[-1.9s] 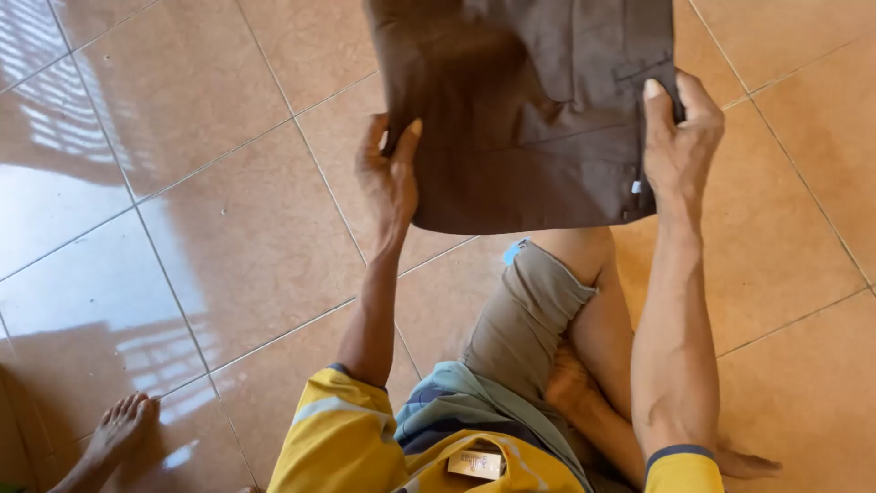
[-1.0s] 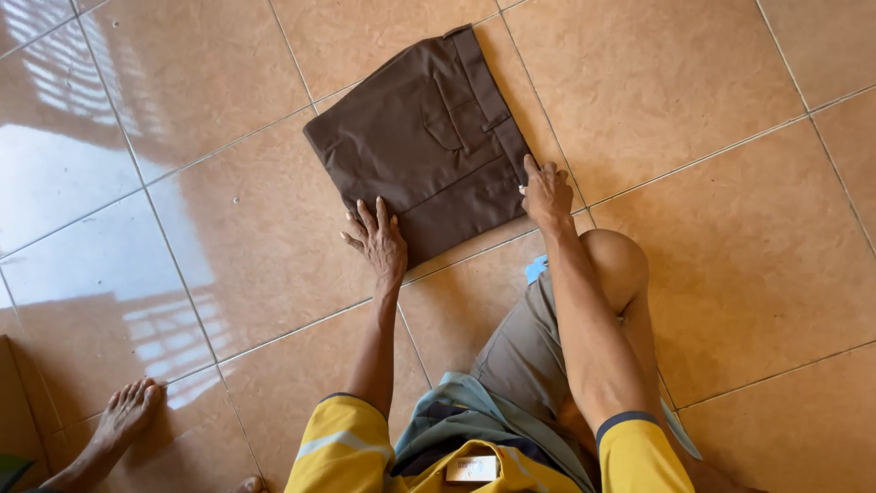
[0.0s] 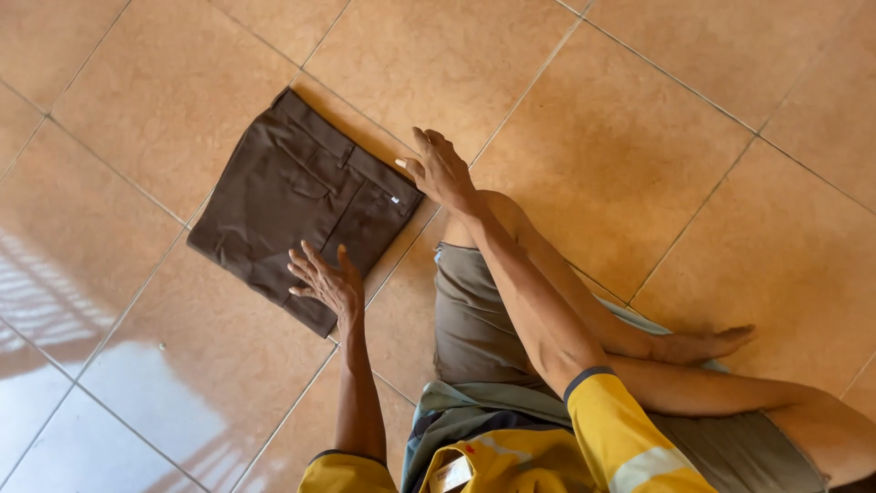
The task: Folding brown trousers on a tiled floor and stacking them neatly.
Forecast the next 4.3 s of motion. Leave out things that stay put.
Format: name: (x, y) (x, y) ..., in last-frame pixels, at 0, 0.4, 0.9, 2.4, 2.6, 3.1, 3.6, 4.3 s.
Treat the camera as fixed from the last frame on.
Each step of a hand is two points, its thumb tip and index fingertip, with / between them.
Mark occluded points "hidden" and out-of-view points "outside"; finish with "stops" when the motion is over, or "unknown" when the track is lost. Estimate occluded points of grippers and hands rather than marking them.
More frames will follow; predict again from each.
brown trousers: hidden hidden outside outside outside outside outside (736, 294)
left hand: (343, 247)/(305, 243) (561, 160)/(525, 118) outside outside outside outside (678, 189)/(664, 153) (611, 282)/(620, 242)
right hand: (411, 162)/(416, 131) (700, 168)/(742, 140) outside outside outside outside (759, 338)/(806, 321) (705, 365)/(730, 364)

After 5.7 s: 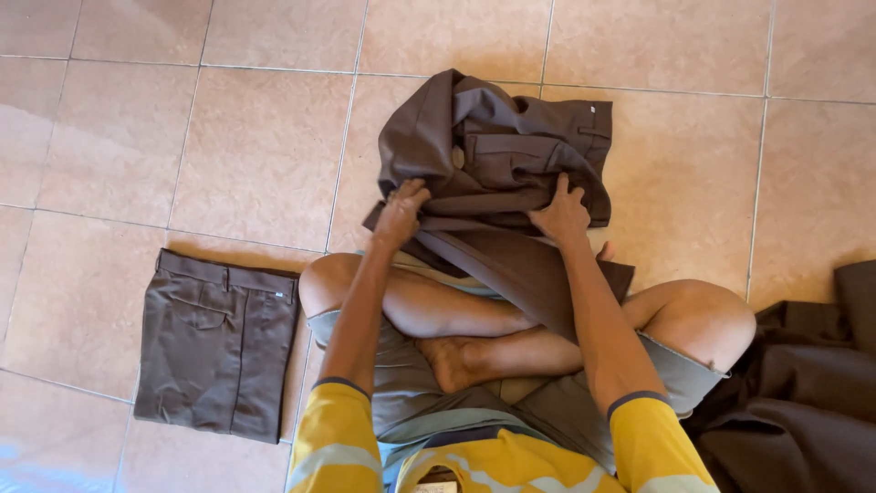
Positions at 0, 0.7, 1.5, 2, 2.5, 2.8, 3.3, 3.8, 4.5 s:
brown trousers: (493, 185) (442, 168) (443, 179) (419, 199) (423, 205) (424, 208) (430, 206) (441, 202) (425, 192)
left hand: (414, 223)/(428, 198) (488, 177)/(452, 153) (492, 193)/(469, 152) (452, 219)/(430, 192) (507, 236)/(477, 195) (510, 244)/(483, 204) (525, 225)/(496, 176) (532, 231)/(527, 201) (387, 185)/(398, 189)
right hand: (529, 212)/(565, 176) (530, 234)/(529, 224) (512, 261)/(505, 255) (525, 272)/(523, 258) (550, 212)/(572, 190) (534, 214)/(561, 188) (552, 205)/(556, 190) (536, 219)/(530, 202) (562, 249)/(586, 236)

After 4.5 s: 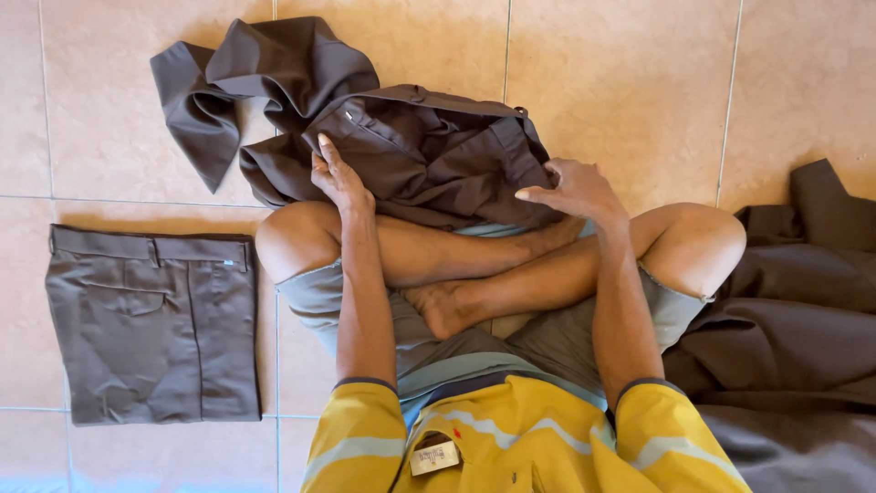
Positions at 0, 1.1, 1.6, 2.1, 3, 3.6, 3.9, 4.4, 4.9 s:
brown trousers: (370, 144) (418, 143) (362, 131) (437, 125) (507, 55) (502, 108) (511, 103) (521, 114) (520, 117)
left hand: (323, 139)/(337, 142) (517, 166)/(523, 157) (486, 134)/(474, 123) (564, 121)/(552, 107) (246, 65)/(221, 77) (263, 154)/(251, 175) (256, 160)/(251, 176) (262, 160)/(255, 171) (263, 170)/(258, 182)
right hand: (526, 194)/(548, 177) (534, 170)/(530, 156) (400, 223)/(391, 212) (466, 148)/(464, 137) (583, 140)/(589, 138) (609, 140)/(623, 151) (708, 105)/(743, 84) (594, 145)/(602, 128) (647, 175)/(642, 179)

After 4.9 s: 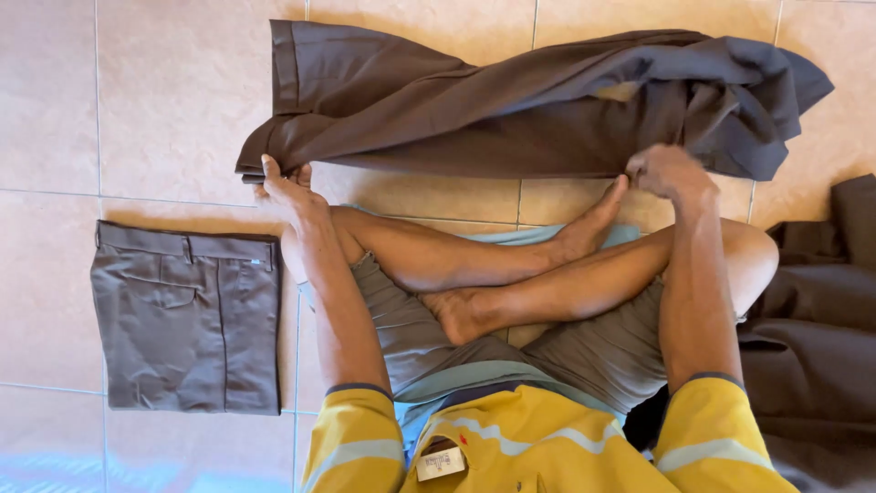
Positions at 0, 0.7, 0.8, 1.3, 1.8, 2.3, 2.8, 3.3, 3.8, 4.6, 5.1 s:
brown trousers: (520, 110) (531, 113) (531, 110) (535, 119) (526, 125) (529, 125) (524, 122) (525, 127) (527, 131) (519, 126) (528, 125)
left hand: (262, 159)/(258, 170) (266, 152)/(267, 161) (266, 151)/(269, 159) (267, 153)/(272, 161) (265, 150)/(262, 165) (262, 154)/(261, 168) (262, 157)/(264, 169) (265, 158)/(267, 169) (263, 153)/(261, 168) (257, 141)/(257, 156) (256, 145)/(255, 157)
right hand: (651, 172)/(645, 176) (623, 115)/(614, 99) (625, 115)/(619, 106) (663, 122)/(661, 117) (632, 160)/(616, 162) (607, 159)/(603, 145) (630, 132)/(621, 127) (613, 140)/(612, 126) (545, 166)/(551, 134) (512, 172)/(514, 174) (535, 148)/(524, 141)

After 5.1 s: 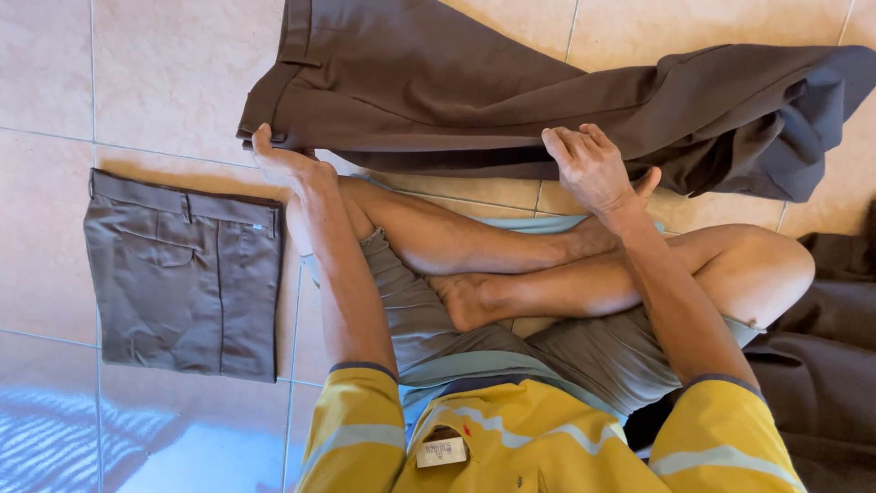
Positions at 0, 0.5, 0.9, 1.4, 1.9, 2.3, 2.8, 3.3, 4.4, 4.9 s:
brown trousers: (554, 116) (555, 111) (553, 111) (566, 105) (585, 122) outside (604, 77) (542, 58) (491, 80) (496, 85)
left hand: (264, 117)/(263, 129) (266, 110)/(262, 122) (265, 114)/(257, 129) (285, 120)/(276, 130) (355, 124)/(357, 128) outside (533, 146)/(529, 103) (441, 40)/(455, 7) (357, 128)/(359, 105) (359, 128)/(361, 105)
right hand: (559, 142)/(548, 133) (592, 162)/(578, 153) (585, 161)/(589, 154) (615, 146)/(611, 143) (677, 146)/(665, 132) (818, 66)/(802, 67) (602, 117)/(598, 120) (641, 116)/(643, 107) (674, 85)/(672, 66) (706, 125)/(714, 105)

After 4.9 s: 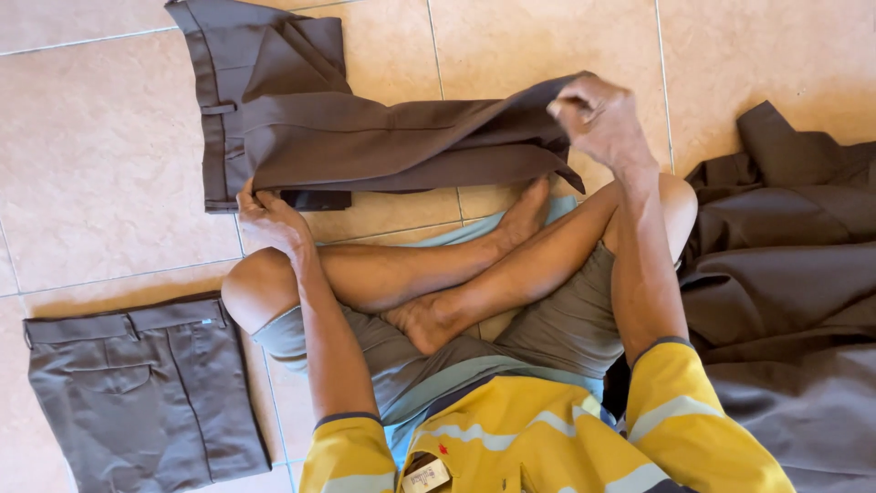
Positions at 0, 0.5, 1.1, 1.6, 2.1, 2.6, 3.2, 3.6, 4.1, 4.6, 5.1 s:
brown trousers: (370, 130) (371, 127) (350, 139) (370, 73) (380, 108) (383, 110) (361, 111) stops
left hand: (262, 201)/(257, 179) (260, 201)/(256, 178) (248, 198)/(236, 178) (263, 186)/(243, 166) (311, 198)/(306, 181) (376, 187)/(370, 161) (354, 190)/(341, 171) (360, 190)/(363, 188) (366, 195)/(360, 189) (387, 188)/(346, 160) (389, 205)/(347, 162)
right hand: (555, 116)/(554, 98) (550, 107)/(534, 88) (580, 148)/(570, 145) (631, 5)/outside (541, 152)/(540, 130) (531, 137)/(541, 114) (552, 106)/(573, 106) (555, 107)/(559, 116) (563, 115)/(572, 112) (561, 113)/(569, 115) (536, 104)/(543, 99)

